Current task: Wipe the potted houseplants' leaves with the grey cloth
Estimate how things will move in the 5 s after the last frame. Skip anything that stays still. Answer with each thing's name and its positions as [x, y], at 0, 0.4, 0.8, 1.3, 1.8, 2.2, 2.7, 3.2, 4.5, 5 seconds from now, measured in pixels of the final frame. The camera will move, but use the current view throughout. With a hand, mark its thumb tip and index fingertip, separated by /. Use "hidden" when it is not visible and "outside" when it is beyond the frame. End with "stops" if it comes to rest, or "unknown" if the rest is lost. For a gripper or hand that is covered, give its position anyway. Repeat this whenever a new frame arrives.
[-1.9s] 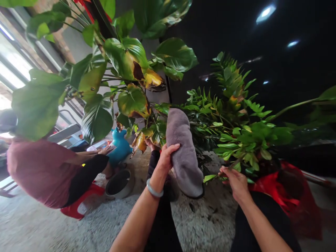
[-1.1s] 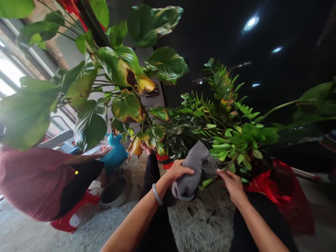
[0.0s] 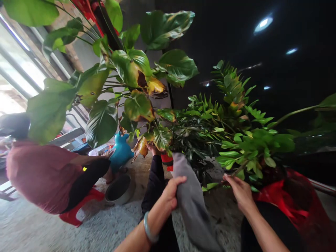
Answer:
grey cloth: [192, 202] [177, 149] [185, 165] [195, 191] [187, 189] [185, 170] [192, 152] hidden [188, 194] [196, 166]
left hand: [185, 173]/[184, 174] [176, 148]/[173, 145] [179, 166]/[174, 158] [186, 178]/[183, 168] [178, 184]/[178, 173] [183, 168]/[182, 161] [191, 152]/[191, 148] unknown
right hand: [223, 175]/[224, 178] [223, 174]/[223, 178] [224, 175]/[224, 179] [224, 176]/[224, 180] [223, 175]/[223, 179] [223, 175]/[223, 178] [223, 175]/[223, 178] [223, 175]/[222, 178] [217, 194]/[215, 191] outside/[334, 248]

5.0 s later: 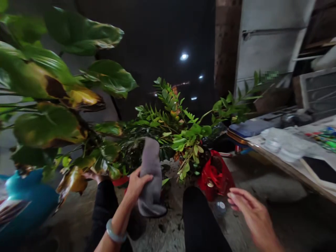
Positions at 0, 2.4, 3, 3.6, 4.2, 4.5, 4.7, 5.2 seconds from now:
grey cloth: [151, 178] hidden [140, 202] [144, 200] [144, 203] [156, 215] [150, 210] [168, 208]
clear plastic cup: [290, 149] hidden [255, 193] [291, 148] [296, 149] hidden hidden hidden

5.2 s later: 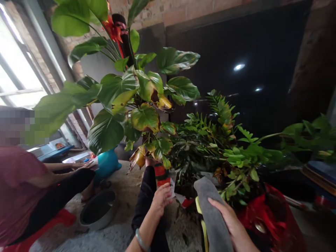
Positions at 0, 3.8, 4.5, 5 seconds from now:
grey cloth: [212, 213] [199, 159] [203, 189] [213, 189]
left hand: [172, 185]/[170, 182] [173, 166]/[172, 166] [171, 166]/[170, 167] [171, 165]/[170, 167]
right hand: [207, 192]/[206, 192] [194, 157]/[202, 149] [201, 179]/[205, 172] [211, 175]/[213, 174]

